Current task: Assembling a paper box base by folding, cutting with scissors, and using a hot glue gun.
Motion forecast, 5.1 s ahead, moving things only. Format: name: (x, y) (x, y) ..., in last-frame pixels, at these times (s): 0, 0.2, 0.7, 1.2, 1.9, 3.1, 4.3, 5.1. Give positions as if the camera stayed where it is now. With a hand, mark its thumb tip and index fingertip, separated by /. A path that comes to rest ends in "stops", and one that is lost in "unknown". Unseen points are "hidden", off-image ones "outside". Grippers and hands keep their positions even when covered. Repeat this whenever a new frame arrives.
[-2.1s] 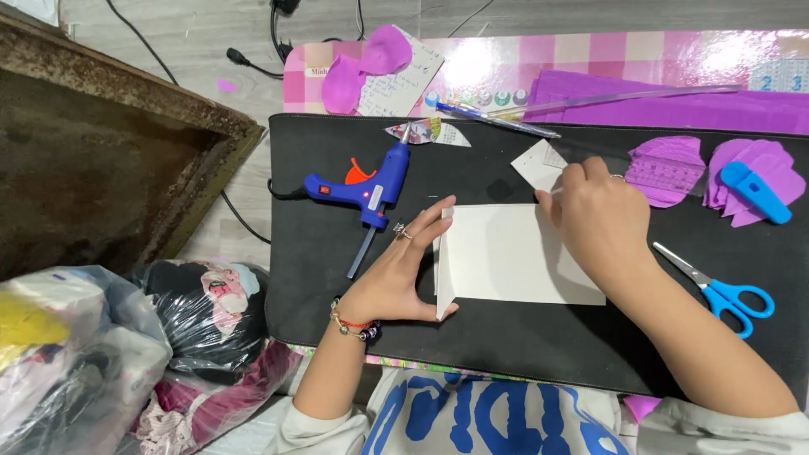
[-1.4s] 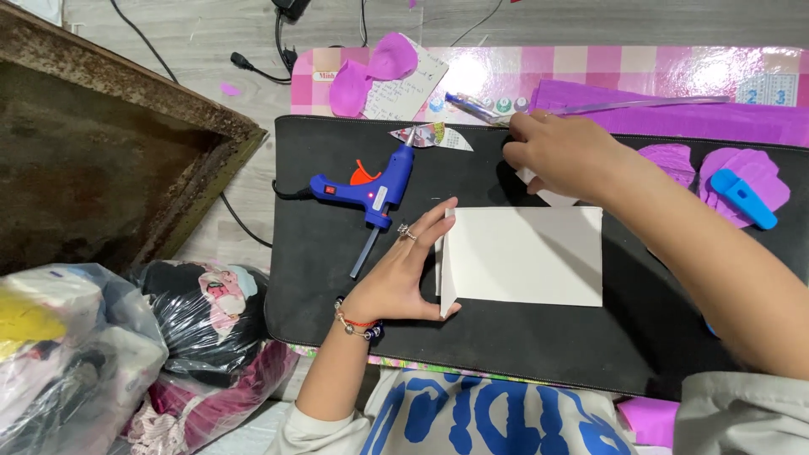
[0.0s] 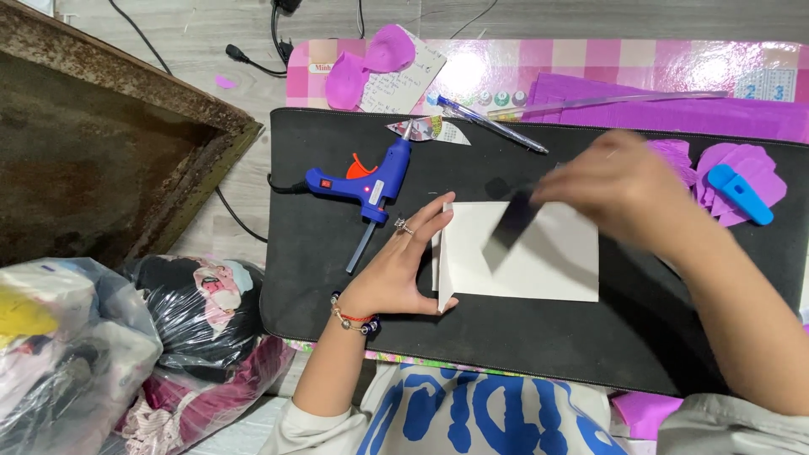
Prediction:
blue hot glue gun: (375, 186) (375, 186) (375, 186) (375, 186) (375, 186) (360, 190) (358, 246) (382, 194)
card piece with printed label: (445, 258) (444, 257) (439, 256) (442, 249) (432, 254) (455, 334) (603, 183) (570, 209)
large white card base: (521, 252) (521, 252) (521, 252) (521, 252) (521, 252) (514, 250) (503, 231) (503, 231)
small white card piece: (509, 230) (506, 180) (482, 163) stops
clear plastic ruler: hidden hidden (606, 189) (636, 189) stops
left hand: (460, 302)/(452, 213) (457, 303)/(450, 212) (452, 301)/(448, 213) (454, 293)/(452, 205) (447, 296)/(428, 205) (343, 191)/(344, 161) (368, 247)/(348, 243) (408, 189)/(364, 213)
right hand: (553, 195)/(538, 201) (560, 182)/(551, 156) (599, 204)/(603, 181) (528, 292)/(518, 265) (528, 290)/(517, 262) (473, 315)/(476, 339) (609, 181)/(590, 187) (594, 192)/(565, 198)

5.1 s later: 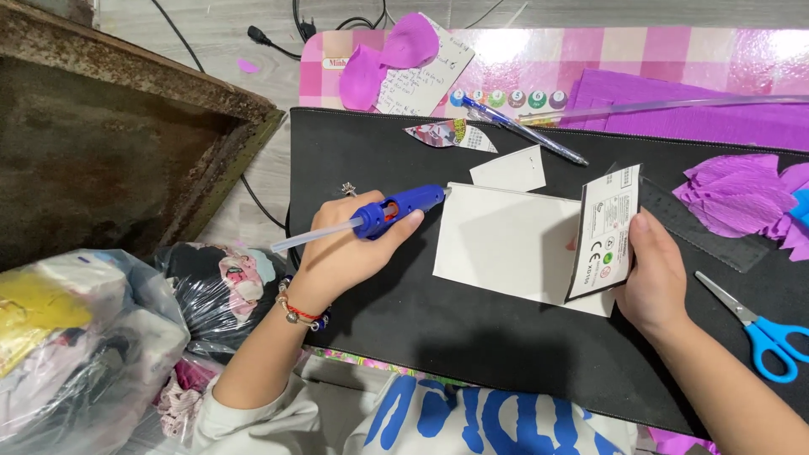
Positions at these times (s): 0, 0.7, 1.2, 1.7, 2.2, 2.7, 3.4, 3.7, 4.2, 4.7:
card piece with printed label: (605, 233) (607, 232) (607, 232) (604, 233) (622, 230) stops

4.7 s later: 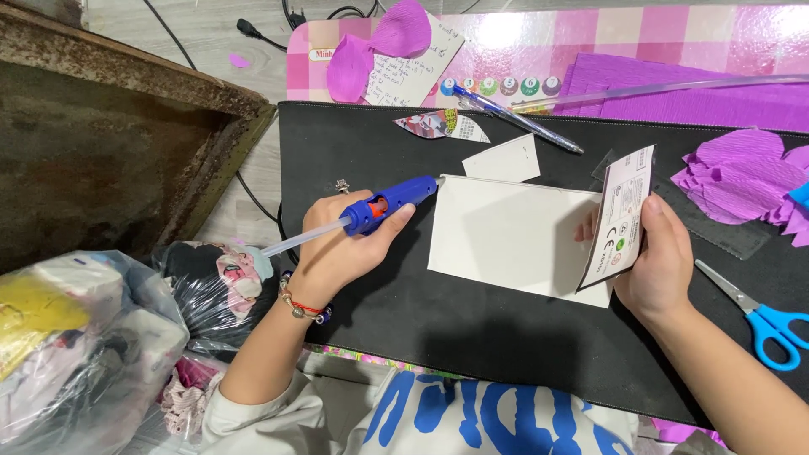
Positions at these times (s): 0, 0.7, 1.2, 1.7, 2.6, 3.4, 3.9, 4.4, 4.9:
left hand: (410, 208)/(359, 236) (405, 212)/(359, 235) (402, 215)/(358, 238) (400, 213)/(358, 236) (377, 222)/(356, 240) (384, 223)/(366, 237) (379, 223)/(358, 238) (384, 221)/(362, 237) (388, 217)/(372, 228)

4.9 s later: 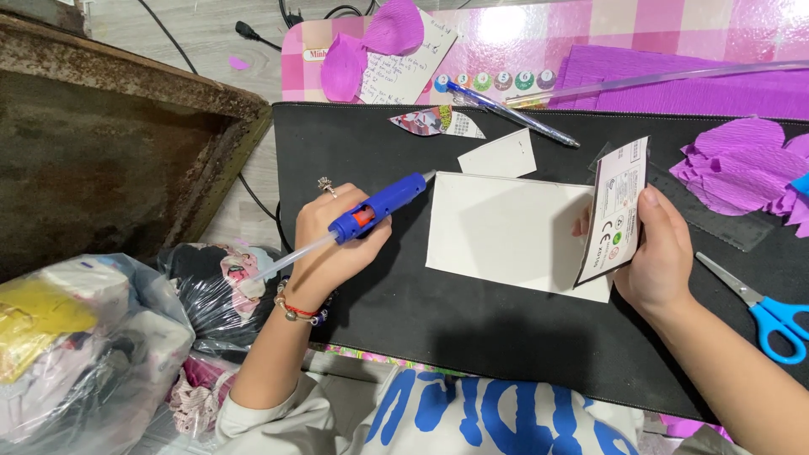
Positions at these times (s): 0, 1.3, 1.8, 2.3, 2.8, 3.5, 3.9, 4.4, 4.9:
blue hot glue gun: (372, 211) (403, 222) (386, 223) stops
card piece with printed label: (614, 210) (619, 208) (575, 224) (516, 245) (509, 243) (511, 244) (528, 264) stops
stack of purple paper petals: (795, 191) (795, 191) (795, 191) (795, 191) (795, 191) (795, 191) (795, 191) (777, 173) (800, 195)
left hand: (382, 215)/(366, 226) (373, 240)/(358, 194) (347, 243)/(342, 225) (494, 341)/(492, 295) (417, 317)/(379, 270) (418, 338)/(382, 287) (508, 318)/(502, 262) (512, 330)/(515, 272) (501, 301)/(496, 252)
right hand: (642, 192)/(603, 199) (641, 192)/(602, 201) (609, 216)/(604, 234) (530, 269)/(544, 211) (534, 269)/(527, 252) (537, 269)/(531, 258) (770, 194)/(797, 153) (724, 190)/(715, 120) unknown

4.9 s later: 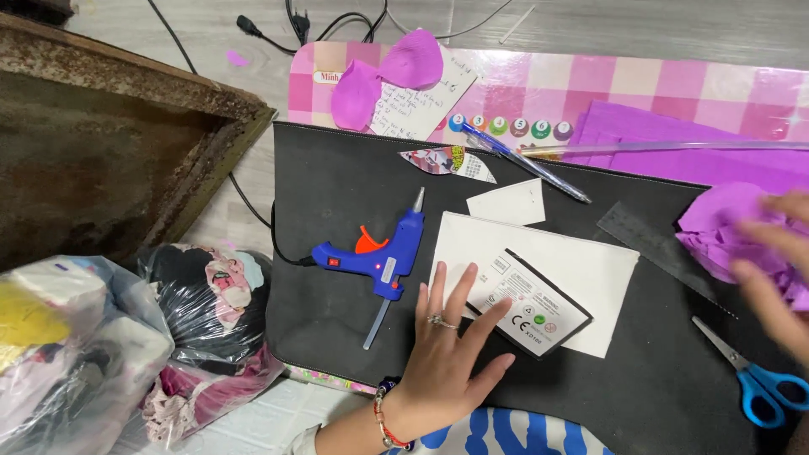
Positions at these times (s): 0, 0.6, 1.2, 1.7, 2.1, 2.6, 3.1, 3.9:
clear plastic ruler: (674, 258) (674, 258) (674, 258) (696, 272) (714, 310) (719, 268) (734, 276) (687, 253)
blue-handled scissors: (748, 373) (748, 373) (748, 373) (748, 373) (748, 373) (748, 373) (753, 384) (750, 324)
small blue stapler: hidden hidden outside outside outside (803, 293) outside outside
stack of purple paper petals: (726, 231) (726, 231) (726, 231) (726, 231) (708, 250) (700, 262) stops
stack of purple paper petals: (786, 265) (786, 265) (786, 265) (795, 233) outside outside stops
left hand: (509, 355)/(510, 306) (495, 371)/(496, 338) (545, 360)/(552, 328) (647, 258)/(663, 229) (647, 253)/(660, 267) (678, 236)/(681, 241) (679, 255)/(697, 237) (297, 344)/(311, 326)

